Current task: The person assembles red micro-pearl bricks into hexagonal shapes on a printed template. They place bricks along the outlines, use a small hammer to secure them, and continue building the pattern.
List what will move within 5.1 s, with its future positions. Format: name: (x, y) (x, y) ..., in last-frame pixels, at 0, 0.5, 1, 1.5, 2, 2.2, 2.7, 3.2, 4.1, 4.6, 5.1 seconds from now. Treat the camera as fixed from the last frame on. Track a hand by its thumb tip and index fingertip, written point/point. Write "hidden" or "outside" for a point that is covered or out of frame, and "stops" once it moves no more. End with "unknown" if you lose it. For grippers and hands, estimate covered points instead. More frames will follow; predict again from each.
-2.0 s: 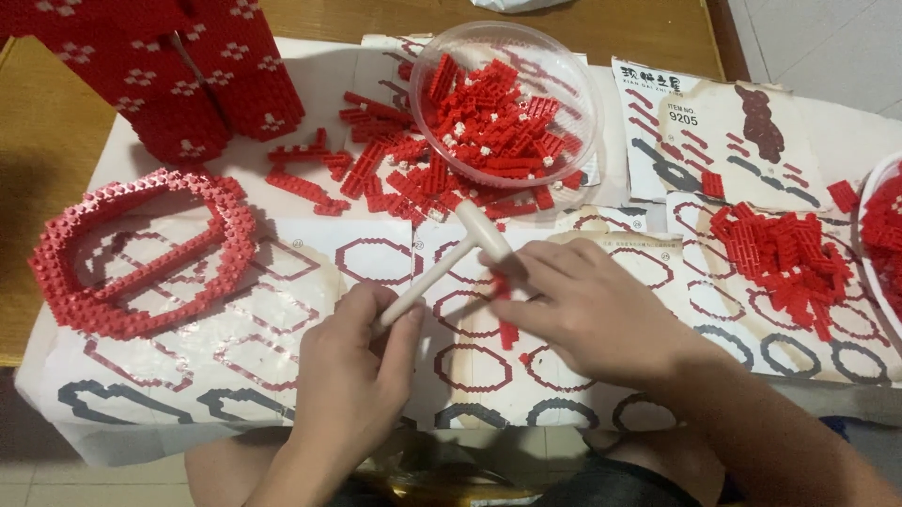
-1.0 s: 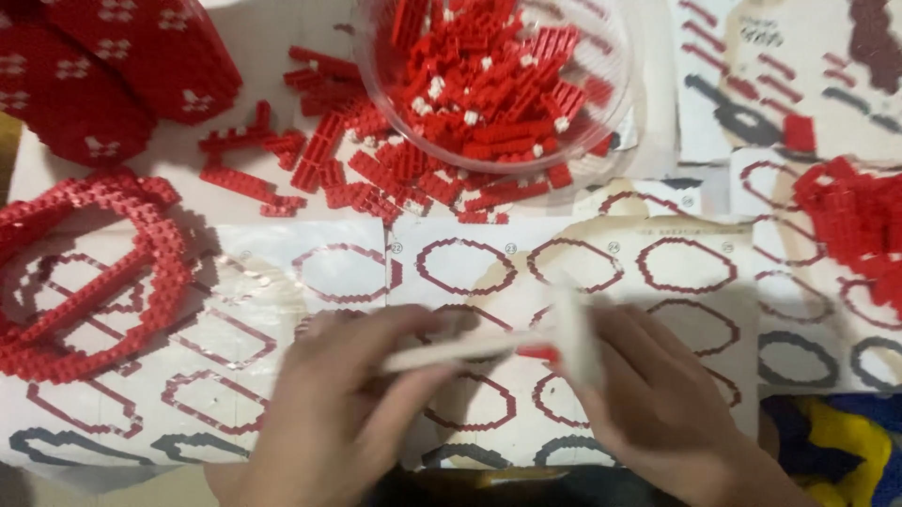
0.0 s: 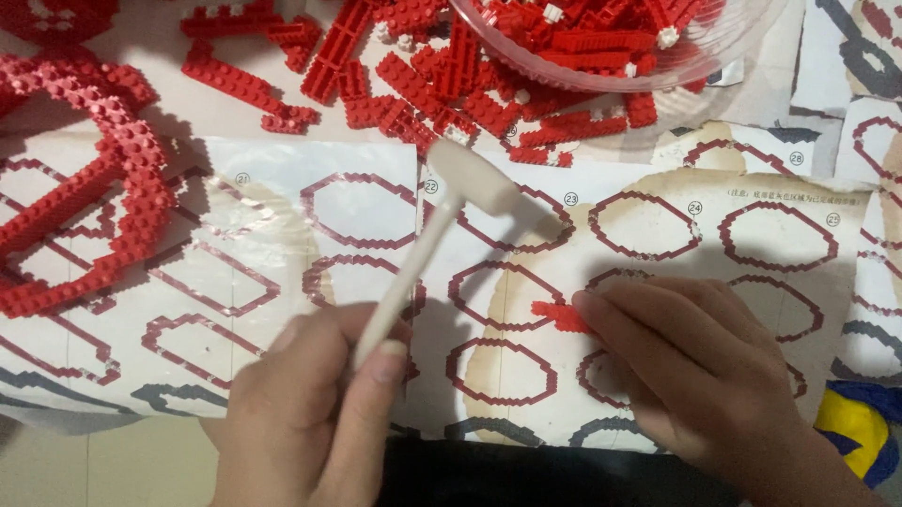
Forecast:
small white hammer: (413, 268) (530, 389) (505, 405) (493, 403) (483, 405) (508, 407) (542, 375) (523, 378) (527, 190) (535, 193) (527, 189)
long red brick strip: (575, 318) (568, 295) (581, 296) (589, 290) (592, 287) (594, 290) (600, 290) (615, 293) (584, 305) (567, 308) (567, 305)
left hand: (391, 354)/(406, 331) (514, 458)/(526, 469) (503, 443)/(524, 477) (498, 478)/(520, 496) (509, 444)/(516, 470) (504, 457)/(516, 476) (547, 474)/(556, 474) (531, 473)/(538, 470) (533, 281)/(451, 309) (526, 282)/(455, 303) (533, 277)/(453, 304)
right hand: (586, 353)/(587, 308) (604, 324)/(574, 282) (606, 306)/(583, 280) (598, 310)/(588, 272) (603, 308)/(582, 266) (601, 312)/(579, 269) (593, 326)/(582, 275) (604, 317)/(585, 283) (599, 323)/(577, 281) (586, 328)/(567, 292) (590, 330)/(571, 303)

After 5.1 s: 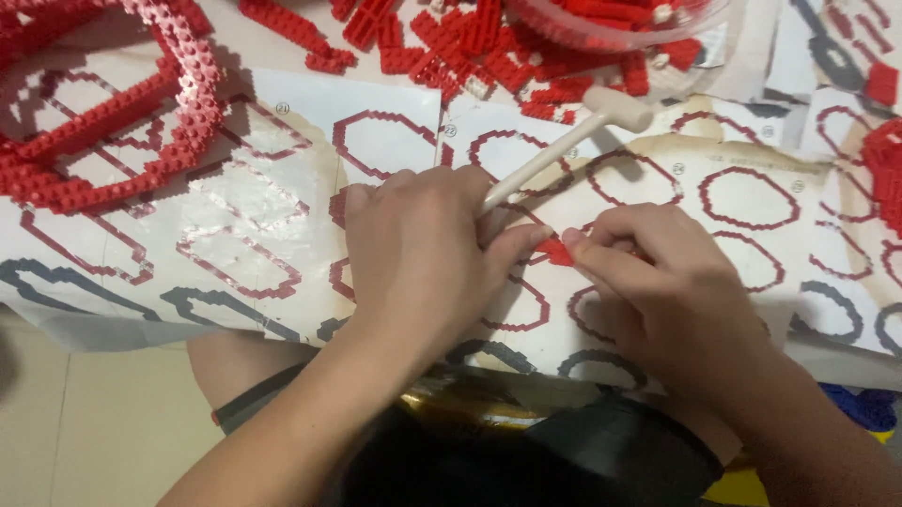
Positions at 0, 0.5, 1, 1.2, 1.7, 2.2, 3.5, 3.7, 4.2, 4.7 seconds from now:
small white hammer: (538, 163) (352, 222) (352, 223) (350, 222) (360, 220) (352, 201) stops
long red brick strip: (574, 253) (622, 291) (676, 291) (658, 285) (618, 290) (612, 271) (604, 240) stops
left hand: (545, 229)/(472, 246) (347, 257)/(303, 301) (336, 270)/(310, 239) (326, 270)/(313, 235) (318, 271)/(316, 234) (460, 387)/(472, 332) (506, 376)/(495, 320) (499, 380)/(496, 324) (501, 357)/(501, 323) (533, 405)/(498, 326)
right hand: (592, 279)/(577, 252) (651, 300)/(611, 269) (714, 311)/(692, 268) (679, 288)/(657, 250) (620, 313)/(612, 270) (607, 316)/(555, 274) (630, 289)/(560, 260) (625, 292)/(564, 264) (625, 293)/(562, 261) (618, 288)/(557, 256)

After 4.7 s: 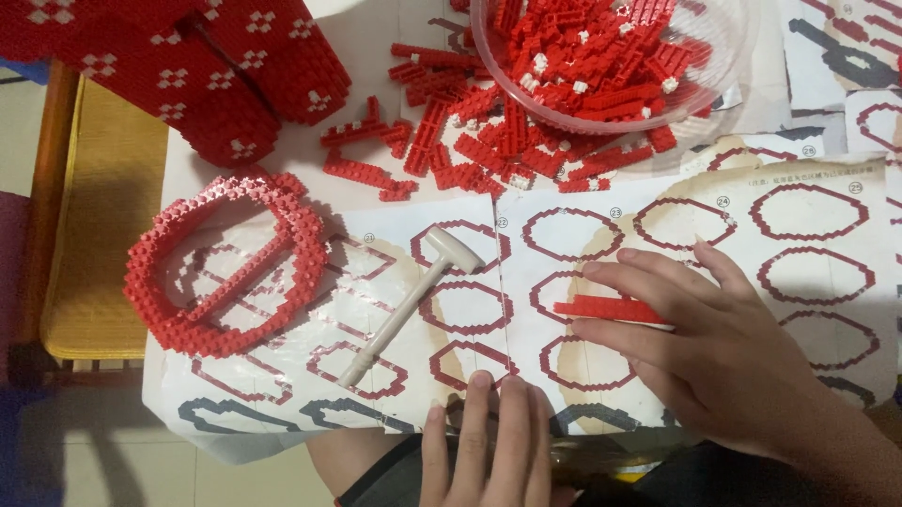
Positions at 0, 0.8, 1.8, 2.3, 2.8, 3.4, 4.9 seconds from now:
long red brick strip: (609, 310) (617, 322) (577, 314) (555, 294) (555, 294) (555, 294) (580, 296)
left hand: (574, 474)/(535, 399) (602, 497)/(527, 404) (569, 427)/(522, 403) unknown
right hand: (635, 346)/(572, 327) (697, 303)/(684, 276) (621, 358)/(615, 343) unknown

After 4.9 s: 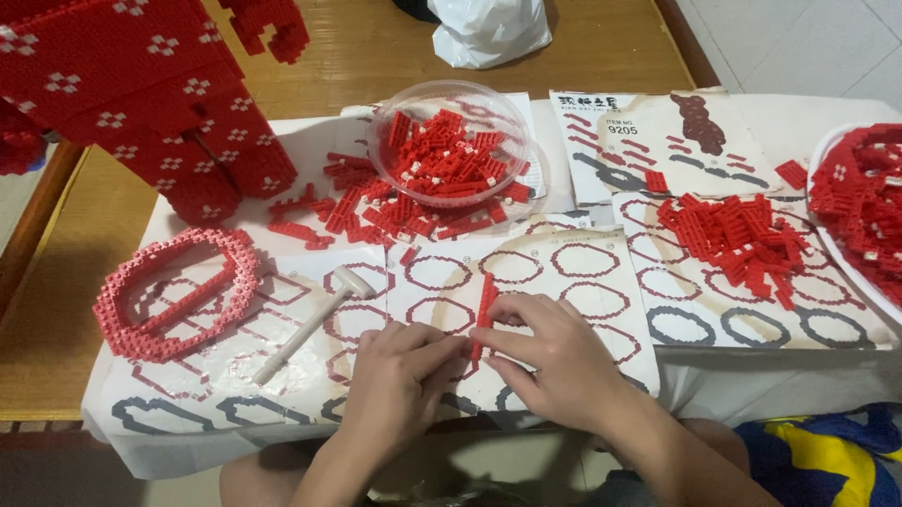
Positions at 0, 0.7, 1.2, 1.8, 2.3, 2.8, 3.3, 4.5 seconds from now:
left hand: (462, 362)/(469, 347) (453, 354)/(466, 351) (459, 349)/(470, 343) (463, 348)/(473, 341) (454, 342)/(471, 341) (447, 342)/(470, 338) (442, 341)/(469, 338) (458, 347)/(468, 346)
right hand: (490, 356)/(472, 335) (494, 347)/(479, 342) (488, 343)/(481, 342) (490, 344)/(482, 341) (489, 343)/(481, 342) (495, 343)/(487, 347) (486, 343)/(485, 346) (487, 349)/(478, 333)

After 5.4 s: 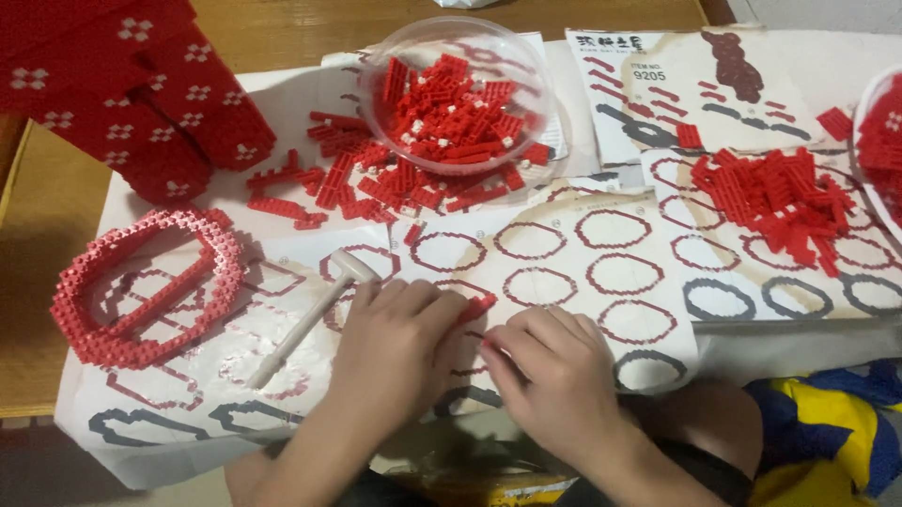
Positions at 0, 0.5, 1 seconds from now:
tiny red brick: (488, 342) (505, 329) (490, 312)
right hand: (487, 344)/(491, 343) (512, 331)/(515, 323) (511, 308)/(499, 310)

